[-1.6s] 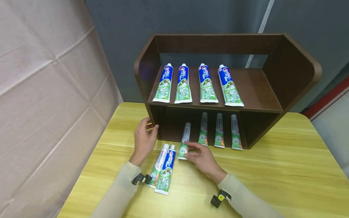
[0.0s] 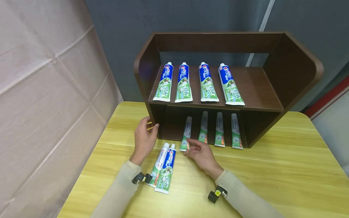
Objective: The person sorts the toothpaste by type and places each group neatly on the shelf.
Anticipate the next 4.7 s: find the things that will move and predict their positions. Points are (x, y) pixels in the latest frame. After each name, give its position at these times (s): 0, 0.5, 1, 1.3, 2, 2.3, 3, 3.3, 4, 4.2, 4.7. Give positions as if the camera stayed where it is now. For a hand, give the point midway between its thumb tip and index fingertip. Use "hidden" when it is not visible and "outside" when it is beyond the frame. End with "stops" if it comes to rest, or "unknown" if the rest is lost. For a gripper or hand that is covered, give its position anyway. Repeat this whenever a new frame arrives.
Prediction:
slim white and green toothpaste tube: (187, 134) (187, 130) (187, 127) stops
right hand: (186, 147) (187, 144) (187, 141) (188, 140) (190, 142) (188, 145) (177, 153) (173, 153) (169, 155) stops

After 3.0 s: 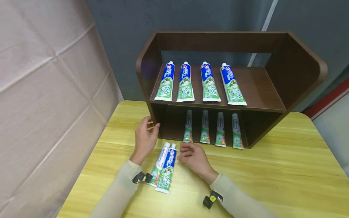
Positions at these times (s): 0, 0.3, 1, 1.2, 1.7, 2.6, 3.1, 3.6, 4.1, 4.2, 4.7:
blue and green Crest toothpaste tube: (168, 169) (168, 169) (168, 169) (168, 169) (168, 169) (181, 168) (189, 169) (197, 170) (209, 168) (212, 166) (224, 160)
right hand: (178, 152) (174, 153) (170, 154) (170, 155) (170, 154) (181, 153) (189, 152) (196, 151) (208, 146) (211, 144) (222, 133)

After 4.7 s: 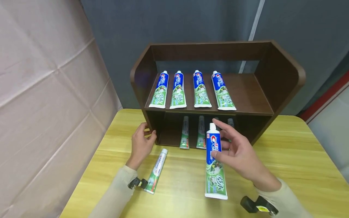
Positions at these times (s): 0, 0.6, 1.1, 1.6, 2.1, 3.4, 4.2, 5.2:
blue and green Crest toothpaste tube: (215, 162) (224, 145) (238, 123) (248, 100) (246, 88) (245, 92) stops
right hand: (213, 137) (225, 119) (240, 96) (250, 73) (248, 62) (247, 73) (249, 71) (241, 87)

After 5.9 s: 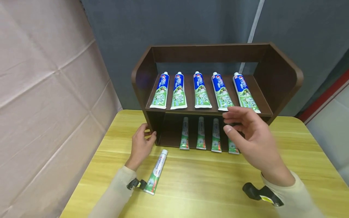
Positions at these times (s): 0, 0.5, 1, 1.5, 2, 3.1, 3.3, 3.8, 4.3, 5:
slim white and green toothpaste tube: (156, 172) (156, 172) (156, 172) (156, 172) (156, 172) (158, 172) (158, 173) (163, 174) (165, 176) (168, 176)
right hand: (227, 118) (197, 139) (181, 150) (167, 163) (161, 170) (155, 174) (155, 176) (157, 181) (160, 187) (164, 183)

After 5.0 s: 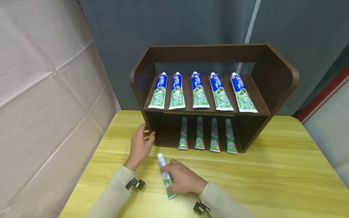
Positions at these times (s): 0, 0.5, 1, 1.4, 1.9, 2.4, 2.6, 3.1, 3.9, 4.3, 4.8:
slim white and green toothpaste tube: (166, 176) (166, 176) (166, 174) (166, 167) (167, 158) (165, 151) (166, 147) (166, 142) (167, 134) (167, 132) (169, 131)
right hand: (163, 183) (166, 187) (166, 184) (167, 177) (167, 168) (165, 161) (166, 158) (166, 153) (168, 144) stops

